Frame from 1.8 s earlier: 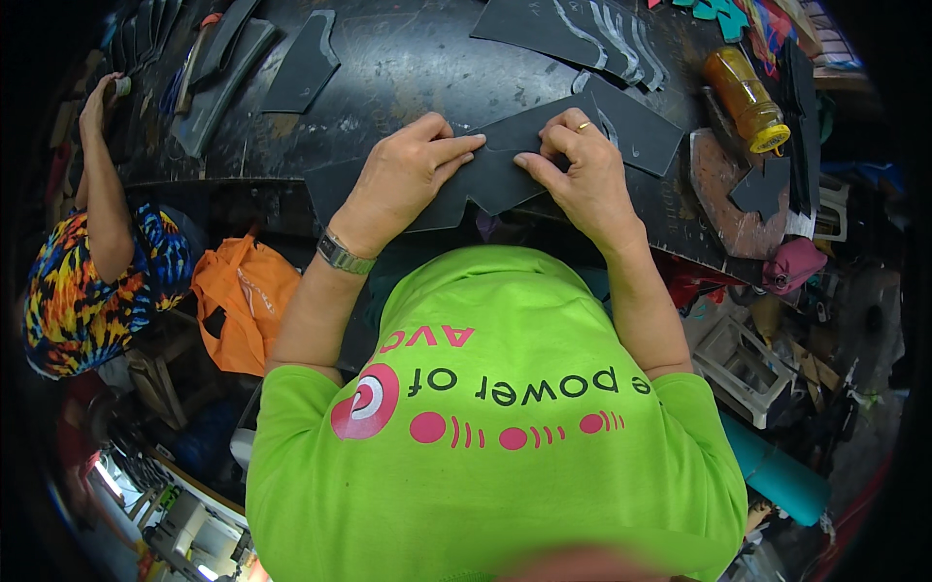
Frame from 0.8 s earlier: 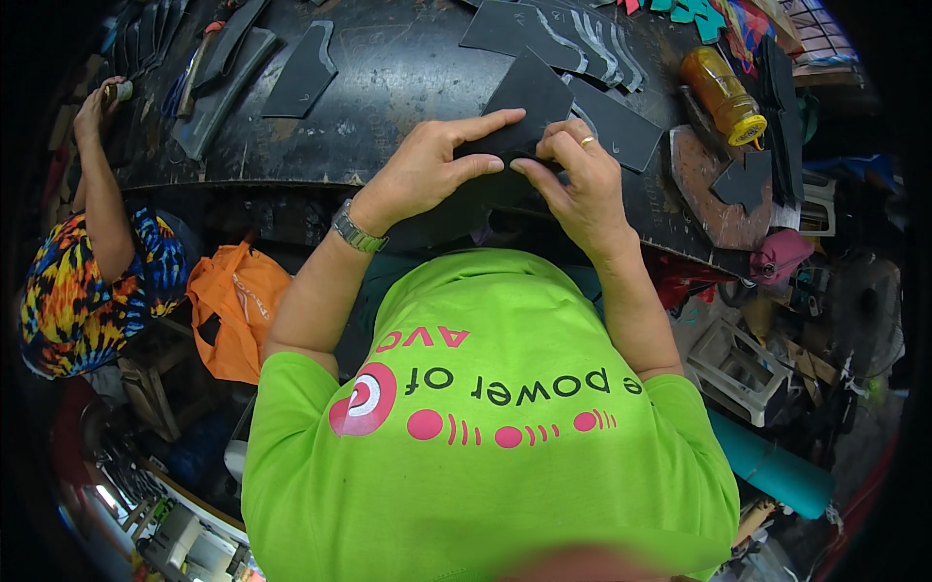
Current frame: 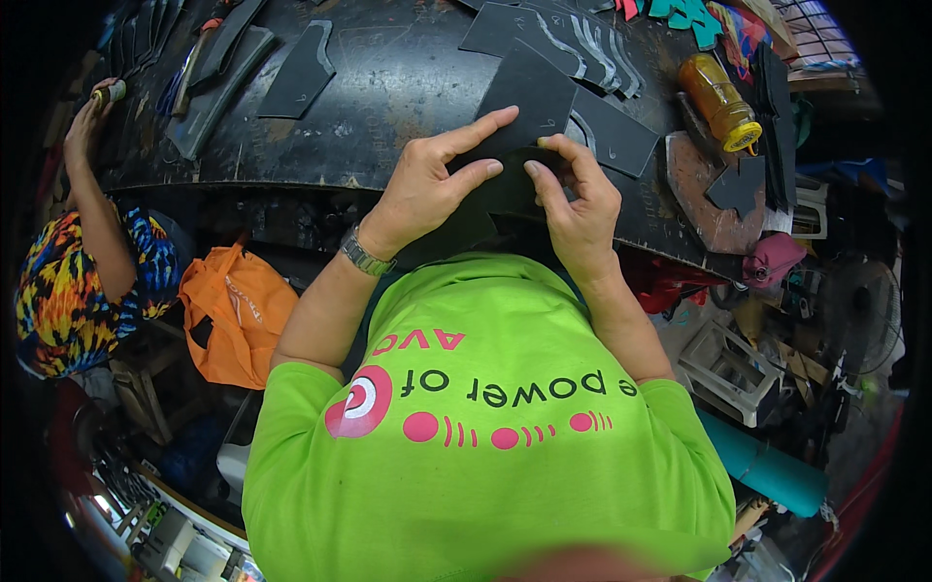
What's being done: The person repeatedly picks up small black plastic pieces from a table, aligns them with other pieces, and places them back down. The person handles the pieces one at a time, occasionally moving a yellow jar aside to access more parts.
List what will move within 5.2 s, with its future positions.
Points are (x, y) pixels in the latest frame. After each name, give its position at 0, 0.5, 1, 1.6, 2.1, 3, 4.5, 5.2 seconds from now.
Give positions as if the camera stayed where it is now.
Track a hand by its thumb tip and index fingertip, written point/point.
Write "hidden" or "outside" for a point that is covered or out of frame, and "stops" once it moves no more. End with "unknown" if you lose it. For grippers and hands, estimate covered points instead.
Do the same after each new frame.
joined black V-shaped panel: (502, 163) (506, 163) (504, 156) (470, 142) (452, 143) (462, 138) (787, 101) hidden
black curved-edge side piece: (615, 134) (615, 134) (615, 134) (615, 134) (615, 134) (615, 134) (615, 134) (574, 125)
left hand: (495, 169)/(509, 113) (488, 172)/(501, 117) (494, 175)/(499, 91) (456, 140)/(467, 103) (449, 167)/(448, 118) (378, 167)/(364, 117) (429, 155)/(435, 132) (314, 88)/(292, 69)
right hand: (527, 167)/(543, 138) (530, 166)/(580, 105) (547, 147)/(544, 133) (488, 193)/(499, 141) (434, 193)/(449, 114) (475, 160)/(486, 80) (796, 104)/(821, 112) (575, 163)/(590, 122)

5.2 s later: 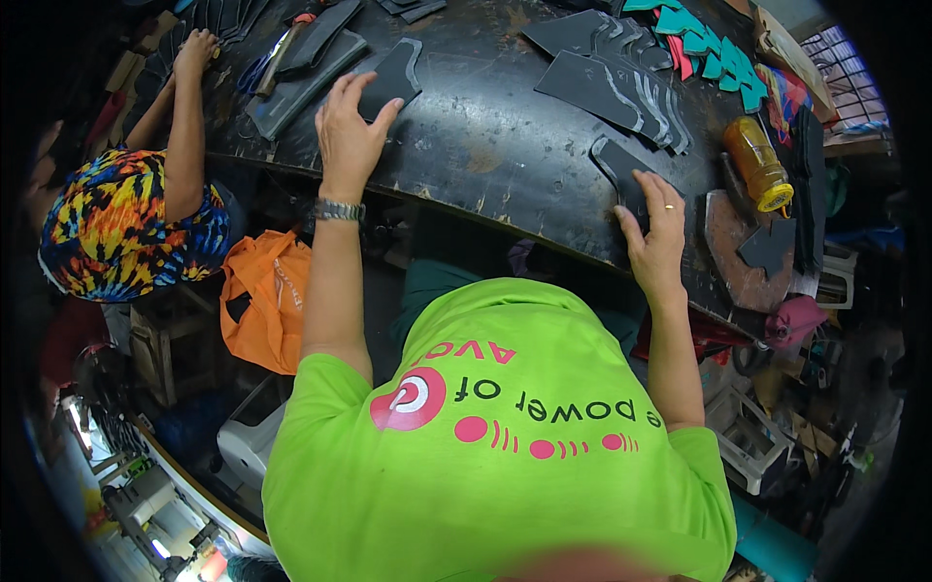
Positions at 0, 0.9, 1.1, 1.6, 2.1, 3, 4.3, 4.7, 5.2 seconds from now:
black curved-edge side piece: (390, 80) (484, 142) (497, 150) (502, 160) (473, 154) (469, 157) stops
black curved-edge side piece: (626, 175) (652, 205) stops
small black notched piece: (767, 246) (763, 242) (761, 236) (736, 274) (546, 214) (559, 191) (559, 190) (560, 191) (556, 181)
left hand: (395, 101)/(376, 79) (474, 172)/(475, 139) (491, 175)/(500, 143) (497, 174)/(506, 155) (513, 200)/(510, 193) (523, 189)/(523, 175) (524, 209)/(528, 194) (520, 213)/(522, 195) (518, 206)/(515, 192)
right hand: (623, 210)/(641, 173) (765, 250)/(794, 255) (760, 247)/(790, 246) (755, 240)/(790, 203) (564, 179)/(563, 137) (573, 165)/(559, 145) (550, 171)/(551, 146) (547, 175)/(554, 149) (534, 180)/(542, 128)

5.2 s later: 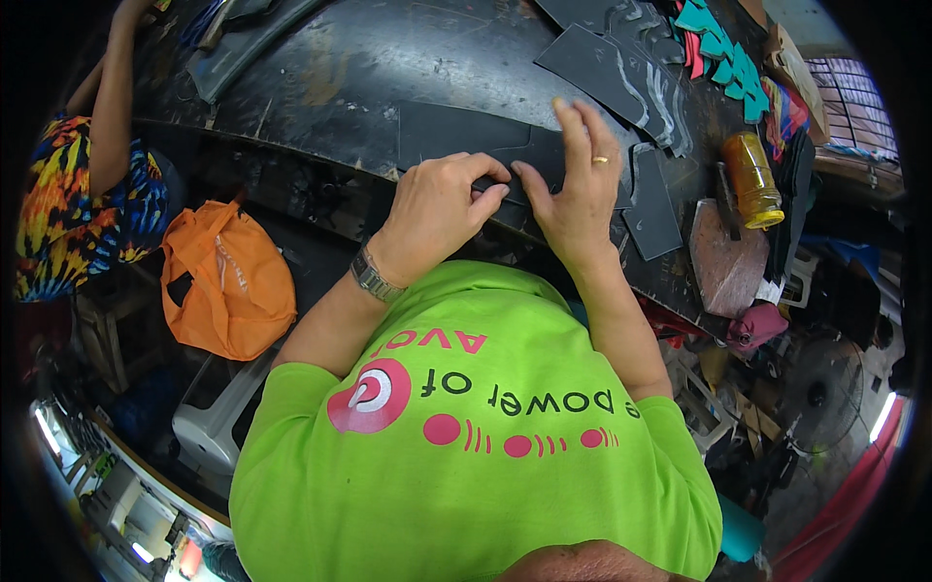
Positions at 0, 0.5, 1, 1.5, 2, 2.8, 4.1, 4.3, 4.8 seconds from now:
black curved-edge side piece: (454, 138) (458, 131) (460, 129) (458, 129) (456, 124) (442, 131) (414, 177) (414, 172) (416, 167)
black curved-edge side piece: (651, 208) (651, 208) (651, 208) (651, 208) (651, 208) (656, 207) (637, 178) (626, 173) (625, 173)
small black notched piece: (545, 166) (547, 168) (549, 167) (551, 172) (552, 164) (552, 152) (538, 200) (536, 192) (535, 190)
left hand: (501, 191)/(498, 173) (436, 170)/(441, 129) (433, 168)/(435, 141) (460, 221)/(466, 163) (468, 210)/(470, 151) (540, 168)/(537, 105) (532, 171)/(521, 154) (534, 163)/(529, 144) (534, 162)/(538, 146)
right hand: (522, 164)/(544, 109) (504, 187)/(497, 159) (504, 187)/(487, 161) (485, 201)/(486, 155) (496, 183)/(528, 116) (621, 185)/(657, 151) (593, 209)/(605, 156) (586, 194)/(595, 149) (583, 180)/(595, 136)

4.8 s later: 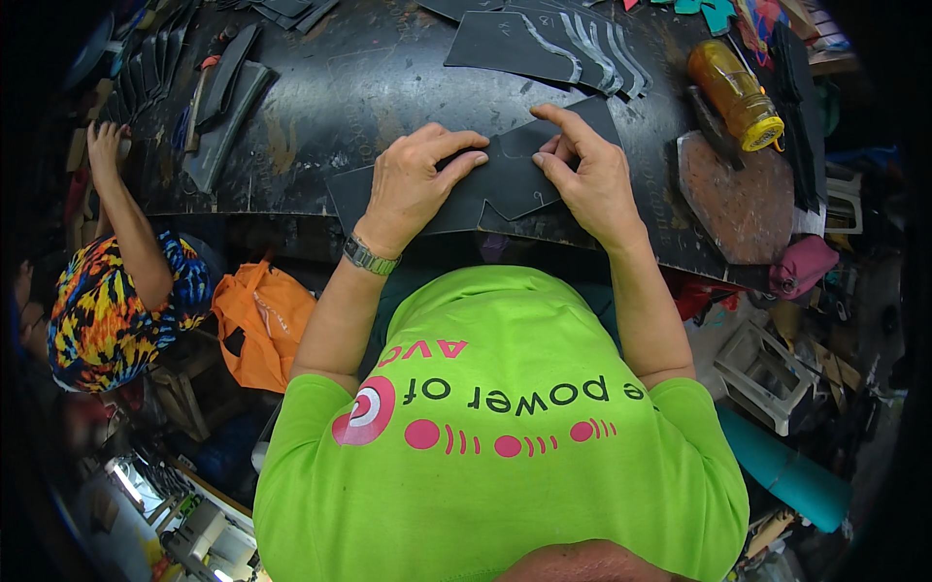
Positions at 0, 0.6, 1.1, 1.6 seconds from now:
black curved-edge side piece: (373, 201) (373, 203) (394, 213) (431, 255)
black curved-edge side piece: (561, 138) (559, 138) (556, 137) (544, 126)
small black notched piece: (492, 185) (492, 188) (492, 190) (513, 205)
left hand: (480, 159)/(481, 142) (482, 166)/(489, 149) (498, 163)/(511, 130) (513, 193)/(537, 144)
right hand: (540, 159)/(534, 111) (540, 162)/(534, 108) (542, 182)/(538, 103) (556, 182)/(592, 88)

